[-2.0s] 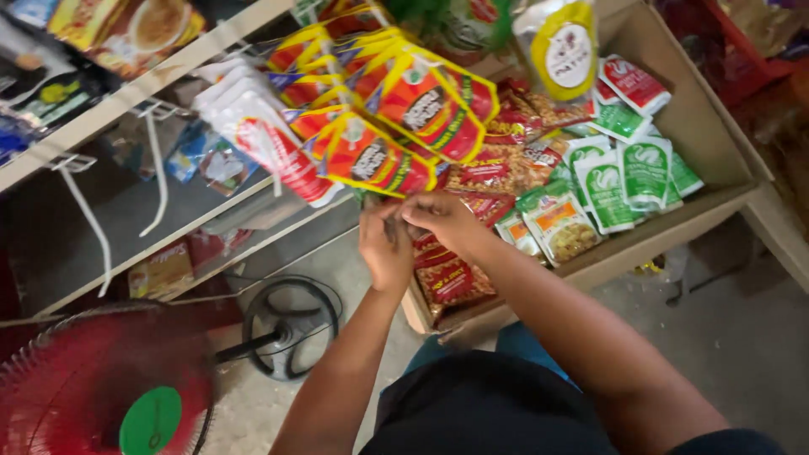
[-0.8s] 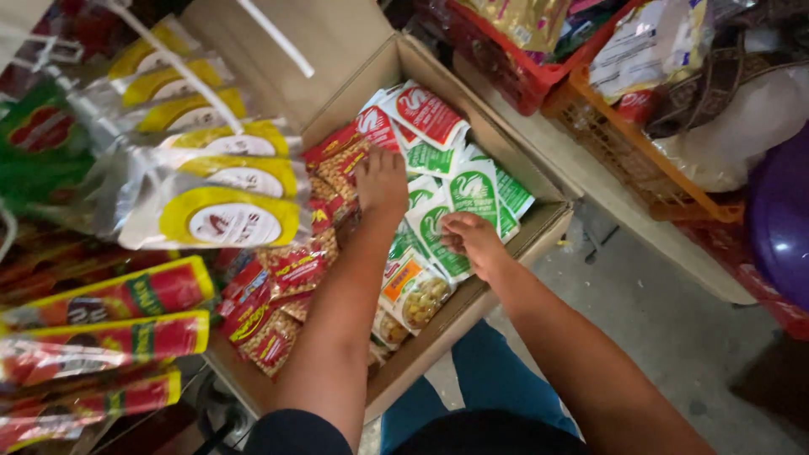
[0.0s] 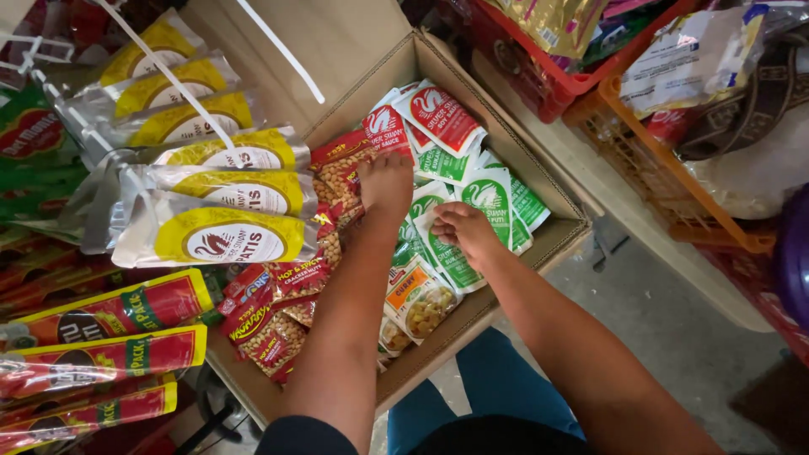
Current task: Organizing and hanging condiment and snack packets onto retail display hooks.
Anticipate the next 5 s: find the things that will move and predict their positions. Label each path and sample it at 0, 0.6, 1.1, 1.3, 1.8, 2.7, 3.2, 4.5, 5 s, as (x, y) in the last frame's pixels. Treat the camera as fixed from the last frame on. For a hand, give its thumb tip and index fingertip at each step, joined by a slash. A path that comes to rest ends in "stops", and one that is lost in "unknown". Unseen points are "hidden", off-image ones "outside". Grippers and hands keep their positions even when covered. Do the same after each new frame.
red and white soy sauce pouch: (387, 134) (410, 212) (410, 281) (406, 310) (366, 400) outside outside outside outside
left hand: (401, 170)/(400, 164) (432, 251)/(434, 241) (434, 315)/(434, 313) (432, 347)/(424, 334) (342, 334)/(356, 320) outside outside outside outside
right hand: (442, 210)/(437, 214) (432, 218)/(431, 224) (415, 267)/(418, 259) (414, 292)/(412, 274) (368, 374)/(364, 356) outside outside outside outside

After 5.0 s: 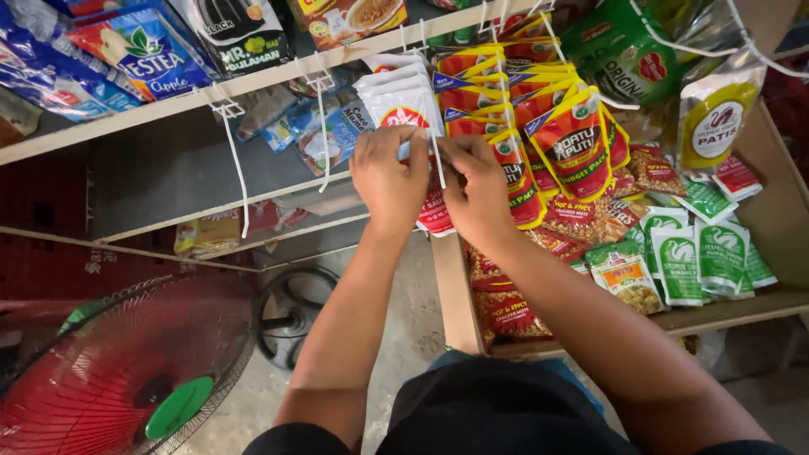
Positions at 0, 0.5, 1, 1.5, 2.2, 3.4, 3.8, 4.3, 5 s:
red and white soy sauce pouch: (429, 190) (427, 184) (428, 177) (421, 150) (395, 182) stops
red and white soy sauce pouch: (734, 178) (734, 178) (734, 178) (734, 178) (734, 178) (734, 186) (730, 194) (707, 245) (677, 259)
left hand: (420, 134)/(416, 135) (412, 124)/(410, 124) (418, 126)/(413, 116) (427, 186)/(425, 163) (559, 260)/(578, 241) (737, 224)/(725, 194) (720, 227)/(713, 215) (672, 278)/(678, 263) (651, 286)/(628, 265)
right hand: (451, 171)/(439, 139) (441, 164)/(430, 127) (439, 161)/(438, 121) (445, 202)/(433, 173) (566, 264)/(565, 259) (737, 251)/(735, 240) (735, 248)/(729, 243) (700, 247)/(684, 252) (669, 255)/(665, 244)

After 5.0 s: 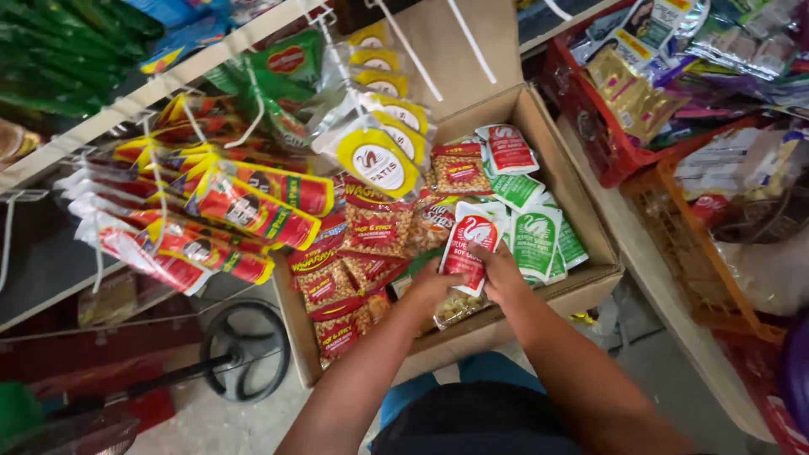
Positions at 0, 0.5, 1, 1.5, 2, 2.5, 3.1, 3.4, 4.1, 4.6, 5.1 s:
red and white soy sauce pouch: (471, 248) (433, 264) (344, 318) (191, 379) (116, 376) (99, 355) (97, 345) (109, 328) (116, 296) (114, 288) (98, 283)
left hand: (467, 274)/(453, 255) (436, 299)/(431, 283) (348, 355)/(336, 347) (173, 354)/(162, 333) (111, 352)/(109, 349) (78, 331)/(77, 330) (72, 316)/(65, 317) (76, 293)/(74, 295) (72, 243)/(70, 244) (69, 231)/(68, 232) (66, 227)/(55, 228)
right hand: (471, 243)/(471, 231) (446, 243)/(438, 235) (378, 276)/(362, 270) (223, 332)/(224, 326) (138, 322)/(141, 316) (129, 301)/(132, 294) (126, 289)/(123, 282) (131, 268)/(129, 263) (135, 244)/(124, 227) (127, 241)/(117, 221) (120, 258)/(107, 221)

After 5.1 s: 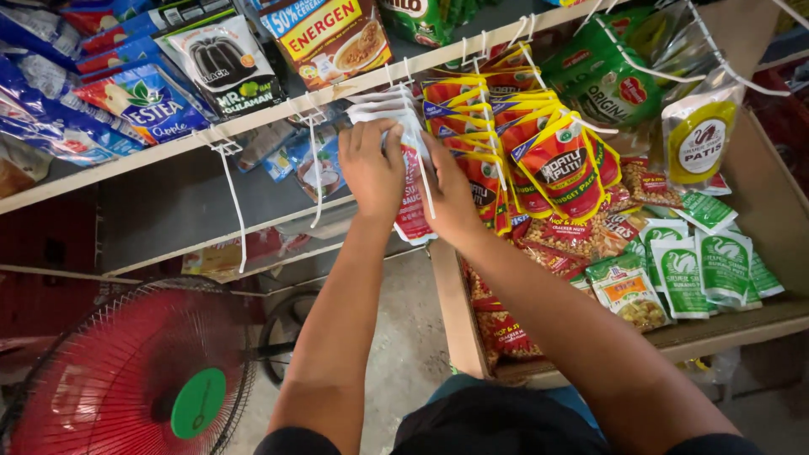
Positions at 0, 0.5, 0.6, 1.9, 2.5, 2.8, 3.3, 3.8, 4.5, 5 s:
red and white soy sauce pouch: (411, 187) (414, 190) (418, 188) (394, 200) stops
red and white soy sauce pouch: (709, 185) (709, 185) (709, 185) (709, 185) (709, 185) (695, 174) (709, 202) (689, 266) (654, 326) (598, 326)
left hand: (397, 129)/(390, 127) (406, 147)/(397, 133) (411, 162)/(400, 139) (659, 263)/(669, 239) (671, 219)/(682, 198) (669, 211)/(681, 198) (664, 236)/(670, 231) (656, 304)/(674, 298) (594, 291)/(575, 282) (541, 280)/(539, 279)
right hand: (417, 172)/(422, 134) (428, 228)/(433, 176) (432, 239)/(431, 189) (659, 257)/(653, 242) (677, 250)/(681, 237) (679, 249)/(678, 238) (705, 239)/(672, 242) (665, 269)/(654, 268) (643, 316)/(628, 300) (579, 299)/(567, 285)

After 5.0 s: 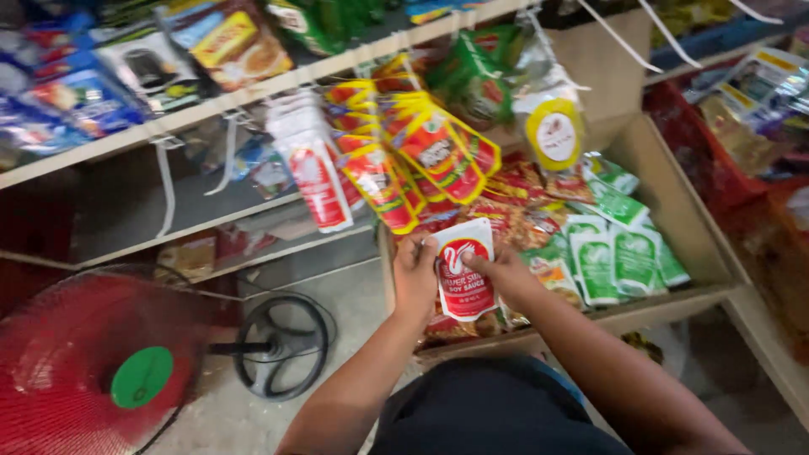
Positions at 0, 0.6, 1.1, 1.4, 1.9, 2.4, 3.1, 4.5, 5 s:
red and white soy sauce pouch: (465, 270) (329, 265) (306, 240) (315, 233) (313, 229) (312, 215) (296, 197) (300, 179) (298, 176)
left hand: (432, 241)/(433, 241) (283, 240)/(287, 243) (294, 220)/(286, 208) (300, 198)/(296, 197) (299, 195)/(295, 196) (293, 173)/(289, 175) (285, 150)/(282, 152) (299, 168)/(267, 148) (310, 177)/(273, 155)
right hand: (465, 256)/(461, 248) (357, 227)/(352, 233) (320, 210)/(314, 210) (323, 199)/(318, 198) (319, 198)/(315, 196) (323, 176)/(323, 171) (313, 209)/(302, 171) (322, 219)/(314, 186) (334, 227)/(320, 190)

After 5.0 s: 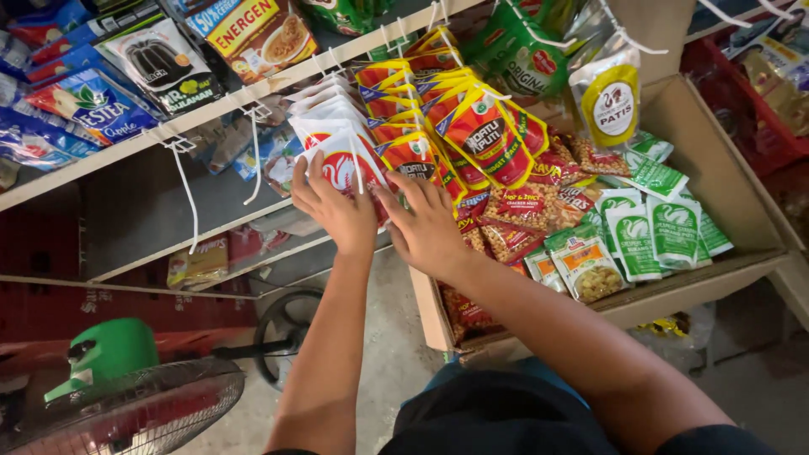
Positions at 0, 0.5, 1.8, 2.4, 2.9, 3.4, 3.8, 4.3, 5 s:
red and white soy sauce pouch: (346, 174) (383, 206) stops
red cracker nut packet: (597, 155) (597, 155) (606, 173) (664, 187) (672, 209) (666, 210) (660, 219) (709, 213) (709, 213)
yellow and silver patis pouch: hidden hidden (637, 146) (637, 146) (632, 145) (625, 155) (650, 164) (675, 233) (683, 248)
left hand: (358, 174)/(319, 153) (422, 225)/(386, 215) (606, 193)/(612, 170) (651, 236)/(653, 232) (609, 172)/(600, 151) (603, 168)/(588, 160) (636, 191)/(626, 180) (653, 276)/(627, 256) (676, 238)/(663, 213)
right hand: (392, 227)/(378, 188) (459, 250)/(449, 214) (653, 222)/(655, 204) (671, 200)/(670, 178) (643, 206)/(648, 187) (639, 207)/(645, 187) (657, 198)/(653, 195) (683, 218)/(671, 212) (710, 213)/(694, 208)

